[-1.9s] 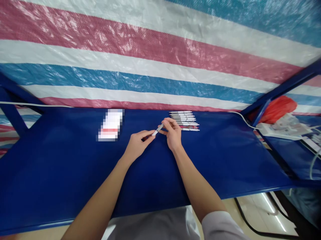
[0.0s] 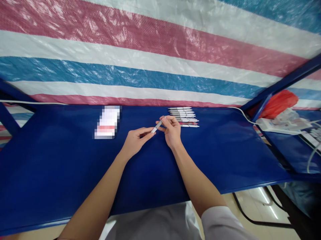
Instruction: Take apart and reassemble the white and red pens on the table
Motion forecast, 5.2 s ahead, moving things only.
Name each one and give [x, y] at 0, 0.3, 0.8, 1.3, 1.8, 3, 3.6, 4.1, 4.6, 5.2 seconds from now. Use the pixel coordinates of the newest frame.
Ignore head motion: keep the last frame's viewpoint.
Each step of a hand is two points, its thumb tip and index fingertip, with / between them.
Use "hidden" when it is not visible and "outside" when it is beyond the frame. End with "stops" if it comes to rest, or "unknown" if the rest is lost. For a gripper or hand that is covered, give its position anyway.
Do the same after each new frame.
white pen with grey grip: [154, 130] [155, 130] [154, 130] [155, 130] [154, 130] [154, 128] [144, 115] [144, 119] [165, 118] [169, 124]
left hand: [155, 134]/[156, 129] [155, 134]/[156, 129] [154, 134]/[156, 128] [153, 133]/[155, 128] [154, 132]/[155, 127] [154, 131]/[155, 128] [148, 114]/[144, 116] [141, 115]/[142, 118] [148, 130]/[148, 125] [152, 130]/[152, 122]
right hand: [163, 119]/[165, 120] [163, 119]/[165, 117] [163, 118]/[168, 121] [164, 119]/[165, 117] [163, 118]/[165, 118] [163, 117]/[164, 117] [164, 118]/[161, 117] [158, 123]/[158, 120] [182, 112]/[178, 111] [189, 118]/[184, 122]

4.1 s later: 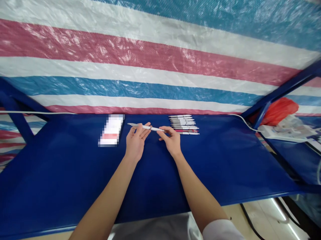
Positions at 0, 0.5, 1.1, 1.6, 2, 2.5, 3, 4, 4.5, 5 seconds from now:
white pen with grey grip: [146, 127] [166, 126] [169, 132] [168, 130] [168, 130] [168, 130] [168, 130] [168, 133] [168, 132] [164, 135]
left hand: [143, 124]/[144, 127] [149, 138]/[150, 133] [153, 137]/[153, 130] [156, 140]/[153, 130] stops
right hand: [159, 131]/[159, 128] [181, 121]/[178, 120] [188, 126]/[184, 130] [186, 127]/[184, 132] [185, 127]/[183, 131] [186, 127]/[183, 131] [183, 128]/[182, 132] [189, 127]/[181, 133] [182, 124]/[179, 128] [163, 138]/[155, 134]

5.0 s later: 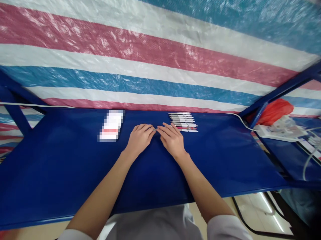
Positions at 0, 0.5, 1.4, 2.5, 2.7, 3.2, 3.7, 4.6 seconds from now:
white pen with grey grip: [163, 131] [159, 134] [184, 131] stops
left hand: [154, 131]/[156, 129] [155, 137]/[155, 131] [157, 138]/[153, 128] [157, 138]/[154, 128] [152, 136]/[150, 127] [146, 133]/[146, 124] [146, 133]/[145, 125] [158, 130]/[158, 124]
right hand: [163, 134]/[155, 130] [165, 136]/[160, 134] [185, 133]/[180, 132] [179, 134]/[173, 131] [166, 135]/[162, 130] [153, 133]/[151, 125] [152, 133]/[152, 126] [167, 123]/[163, 116]

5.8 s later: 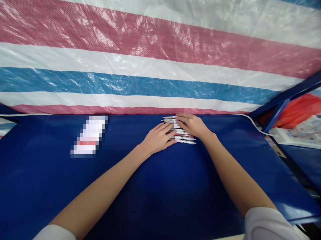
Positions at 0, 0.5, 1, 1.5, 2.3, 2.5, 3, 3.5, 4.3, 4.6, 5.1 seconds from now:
white pen with grey grip: [183, 141] [173, 146] [164, 149] [150, 138] hidden hidden hidden hidden hidden hidden hidden
bunch of white and red pens: [179, 130] [172, 135] [168, 138] [161, 136] [159, 138] [159, 137] [159, 138] [159, 138] [155, 136] [150, 132] [147, 131]
left hand: [176, 142]/[176, 132] [162, 142]/[168, 138] [157, 144]/[168, 144] [142, 132]/[155, 133] [163, 160]/[156, 129] [163, 160]/[156, 129] [161, 157]/[156, 130] [162, 163]/[157, 131] [154, 145]/[154, 127] [155, 137]/[152, 121] [167, 141]/[152, 120]
right hand: [178, 122]/[174, 117] [175, 128]/[171, 123] [171, 131]/[168, 126] [168, 129]/[165, 125] [165, 131]/[165, 124] [164, 132]/[165, 124] [168, 133]/[165, 127] [167, 135]/[164, 128] [170, 137]/[162, 134] [160, 141]/[155, 136] [166, 131]/[160, 125]

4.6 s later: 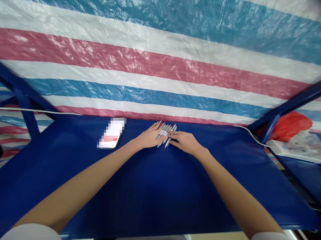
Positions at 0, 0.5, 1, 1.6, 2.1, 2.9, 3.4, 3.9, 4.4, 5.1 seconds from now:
white pen with grey grip: hidden hidden hidden hidden [148, 120] hidden hidden hidden hidden [153, 123]
bunch of white and red pens: [163, 133] [160, 133] [157, 133] [156, 133] [156, 133] [155, 134] [154, 134] [153, 133] stops
left hand: [168, 137]/[164, 125] [177, 142]/[164, 124] [169, 145]/[164, 126] [157, 148]/[162, 129] [158, 145]/[158, 125] [161, 142]/[158, 126] [156, 146]/[159, 127] [158, 143]/[159, 125] [158, 137]/[159, 126] [145, 160]/[149, 151]
right hand: [171, 141]/[167, 138] [175, 134]/[171, 129] [172, 135]/[168, 131] [166, 125]/[160, 121] [162, 125]/[159, 122] [165, 127]/[162, 123] [166, 131]/[163, 127] [165, 127]/[162, 124] [165, 131]/[163, 126] [167, 155]/[166, 145]

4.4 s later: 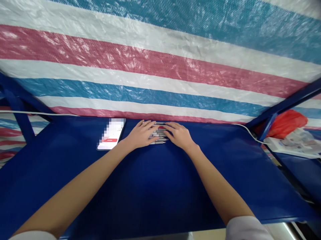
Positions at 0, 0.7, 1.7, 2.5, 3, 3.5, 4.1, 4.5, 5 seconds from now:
left hand: [159, 137]/[159, 126] [147, 160]/[149, 151] [150, 146]/[156, 144] [157, 145]/[160, 141] [159, 145]/[161, 141] [159, 146]/[159, 141] [156, 143]/[157, 139] [155, 142]/[157, 140] [156, 143]/[157, 141]
right hand: [165, 131]/[163, 126] [168, 155]/[167, 145] [169, 154]/[167, 146] [167, 135]/[167, 134] [167, 134]/[168, 135] [166, 136]/[166, 134] [165, 134]/[165, 130] stops

